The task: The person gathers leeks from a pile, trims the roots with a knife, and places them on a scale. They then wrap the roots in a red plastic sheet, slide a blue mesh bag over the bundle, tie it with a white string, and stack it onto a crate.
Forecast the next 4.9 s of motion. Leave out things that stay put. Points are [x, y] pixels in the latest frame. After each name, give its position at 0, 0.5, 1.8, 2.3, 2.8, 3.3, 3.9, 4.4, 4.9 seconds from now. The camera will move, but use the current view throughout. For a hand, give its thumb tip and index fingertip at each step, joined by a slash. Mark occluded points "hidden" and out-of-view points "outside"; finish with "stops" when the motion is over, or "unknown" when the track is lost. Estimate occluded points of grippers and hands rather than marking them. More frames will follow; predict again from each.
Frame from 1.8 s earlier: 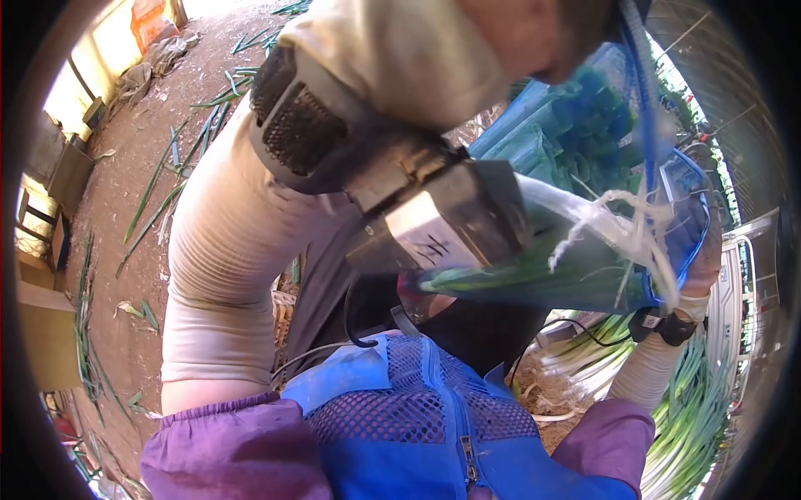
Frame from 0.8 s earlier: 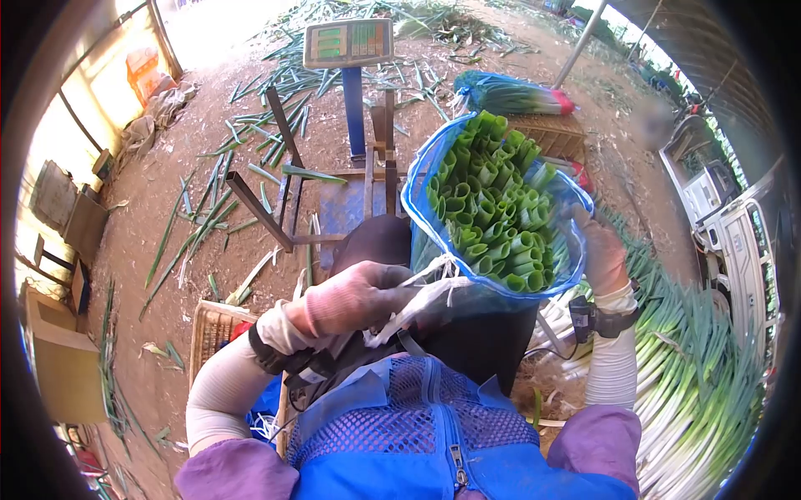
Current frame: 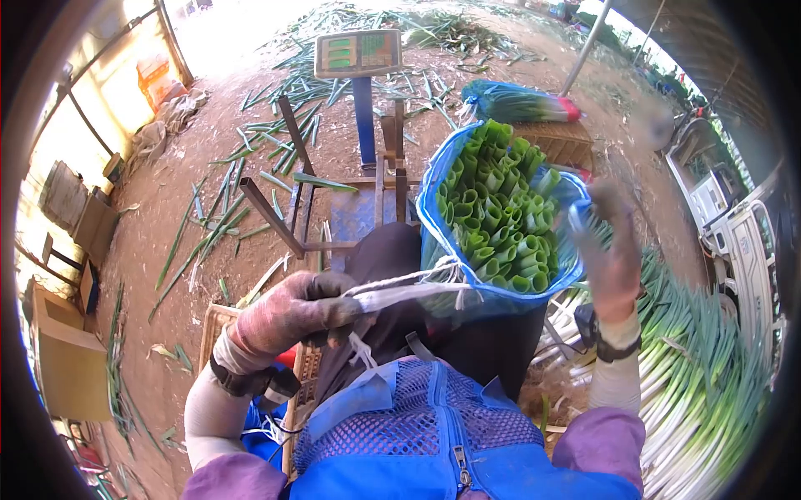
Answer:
leek bundle in blue mesh bag with red end: [498, 225] [494, 226] [564, 251] [506, 255] [468, 243] [498, 244] [521, 243] [514, 256] [525, 265]
left hand: [360, 311]/[361, 321] [363, 139]/[361, 114] unknown
right hand: [572, 227]/[592, 187] [566, 192]/[537, 198] [618, 7]/[511, 20] unknown

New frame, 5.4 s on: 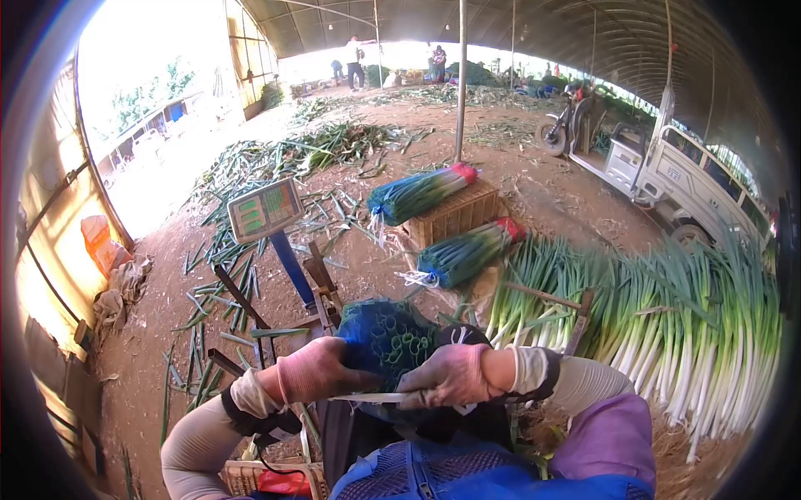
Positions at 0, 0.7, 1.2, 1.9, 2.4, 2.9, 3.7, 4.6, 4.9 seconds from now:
leek bundle in blue mesh bag with red end: [390, 350] [399, 367] [400, 375] [401, 376] [402, 362] [404, 361] [410, 358] [389, 373] [345, 389]
left hand: [380, 380]/[370, 377] [355, 353]/[360, 346] [369, 347]/[363, 343] [380, 329]/[383, 315] [401, 341]/[375, 304] [403, 334]/[377, 297] [402, 334]/[391, 306] [344, 321]/[353, 326] [194, 354]/[210, 371]
right hand: [404, 406]/[398, 404] [343, 315]/[338, 308] [383, 351]/[367, 322] [406, 355]/[405, 338] [406, 329]/[412, 316] [409, 324]/[409, 313] [418, 328]/[427, 316] [457, 394]/[448, 384] [414, 429]/[402, 424]

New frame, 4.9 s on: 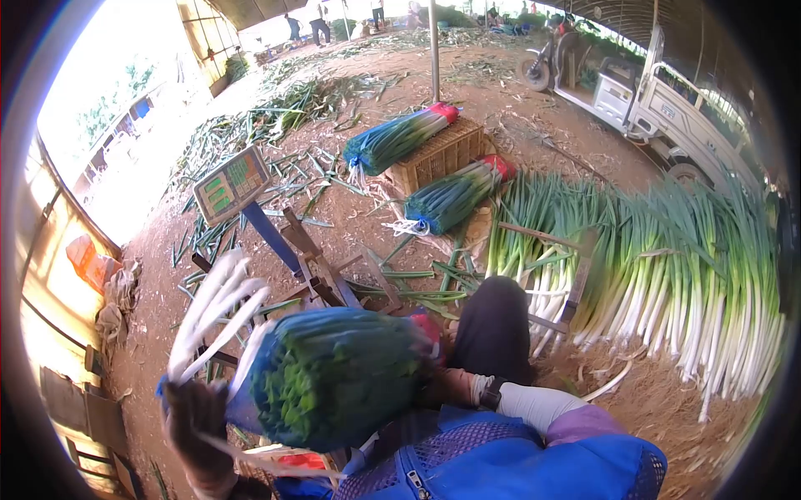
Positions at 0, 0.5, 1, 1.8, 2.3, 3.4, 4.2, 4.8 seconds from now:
leek bundle in blue mesh bag with red end: [335, 375] [322, 395] [326, 397] [425, 131] [456, 153] stops
leek bundle in blue mesh bag with red end: [398, 137] [398, 137] [398, 137] [398, 137] [398, 137] [403, 127] [419, 127] [408, 133]
left hand: [160, 382]/[182, 395] [164, 429]/[175, 436] [197, 398]/[205, 400] [343, 128]/[368, 135] [444, 134]/[440, 140] [376, 159]/[370, 159] [388, 151]/[394, 160] [388, 160]/[377, 171]
right hand: [419, 400]/[407, 394] [418, 352]/[381, 308] [418, 369]/[389, 343] [445, 231]/[443, 204] [466, 165]/[462, 173] [410, 139]/[413, 150] [429, 141]/[433, 150] [420, 135]/[427, 143]

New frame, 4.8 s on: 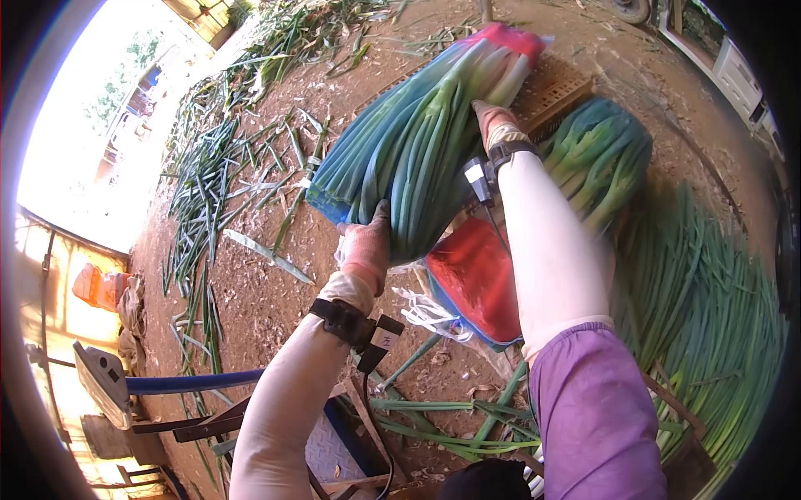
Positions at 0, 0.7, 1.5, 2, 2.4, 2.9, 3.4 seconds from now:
leek bundle in blue mesh bag with red end: [582, 181] [582, 181] [535, 227] [542, 241] [559, 255] stops
leek bundle in blue mesh bag with red end: [419, 137] [461, 134] [442, 146] [396, 190] [360, 450] stops
rusty metal cradle with prongs: [682, 462] [682, 462] [682, 462] [682, 462] [682, 462] [663, 471] [629, 460]
left hand: [375, 204]/[356, 219] [357, 172]/[336, 181] [376, 209]/[347, 186] [329, 237]/[333, 230] unknown
right hand: [464, 102]/[481, 117] [496, 114]/[497, 125] [475, 320]/[486, 276] [484, 370]/[501, 325] unknown

